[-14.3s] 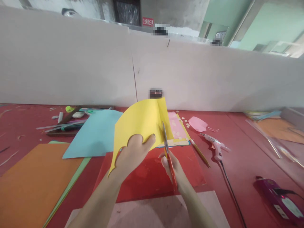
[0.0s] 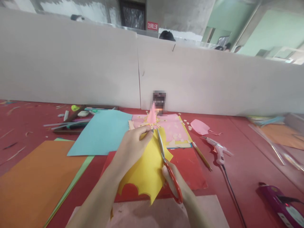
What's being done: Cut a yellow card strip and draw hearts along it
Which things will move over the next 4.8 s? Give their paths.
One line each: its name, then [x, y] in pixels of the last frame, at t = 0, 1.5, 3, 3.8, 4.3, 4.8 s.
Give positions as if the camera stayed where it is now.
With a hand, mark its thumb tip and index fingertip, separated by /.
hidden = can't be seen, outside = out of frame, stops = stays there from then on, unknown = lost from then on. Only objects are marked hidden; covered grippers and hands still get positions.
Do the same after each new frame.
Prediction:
yellow card sheet with scalloped cutout: [143, 170] [142, 169] [141, 178] [102, 157] [94, 163] [94, 163]
red and yellow scissors: hidden [166, 161] [179, 149] [175, 147] [177, 147] [177, 140]
left hand: [152, 132]/[149, 141] [152, 132]/[148, 141] [153, 144]/[151, 151] [106, 134]/[108, 137] [124, 132]/[125, 130] [152, 163]/[151, 159]

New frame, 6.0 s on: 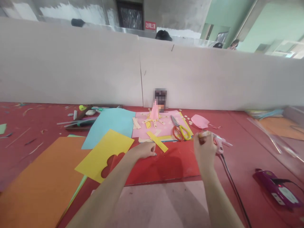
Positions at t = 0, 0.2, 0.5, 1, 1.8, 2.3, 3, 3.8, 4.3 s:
yellow card strip: [157, 141] [157, 141] [157, 141] [157, 141] [158, 137] [171, 145] [162, 150] [156, 145] [157, 139]
yellow pencil: [203, 135] [185, 142] [183, 142] [184, 142] [183, 142] [182, 145] [174, 148] [173, 152] [189, 141]
left hand: [155, 154]/[153, 153] [154, 153]/[152, 155] [156, 150]/[158, 151] [165, 163]/[169, 153] [157, 152]/[166, 142] [165, 161]/[170, 156] [161, 153]/[159, 159] [153, 143]/[152, 146] [151, 141]/[149, 141]
right hand: [197, 136]/[199, 137] [179, 141]/[178, 141] [179, 140]/[176, 137] [179, 140]/[179, 137] [180, 140]/[178, 140] [176, 143]/[176, 144] [166, 153]/[168, 149] [168, 159]/[170, 156] [179, 143]/[183, 144]

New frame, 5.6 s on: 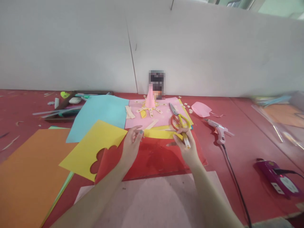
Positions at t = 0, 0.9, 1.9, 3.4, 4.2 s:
yellow card strip: [158, 134] [155, 136] [164, 141] [166, 139] [169, 142]
yellow pencil: [184, 132] [187, 134] [185, 135] [190, 134] [193, 134]
left hand: [143, 131]/[143, 128] [147, 140]/[150, 138] [156, 144]/[156, 146] [153, 140]/[153, 139] [176, 166]/[174, 151]
right hand: [176, 136]/[179, 135] [179, 134]/[182, 138] [175, 137]/[181, 139] [180, 136]/[183, 136] [184, 139]/[184, 139]

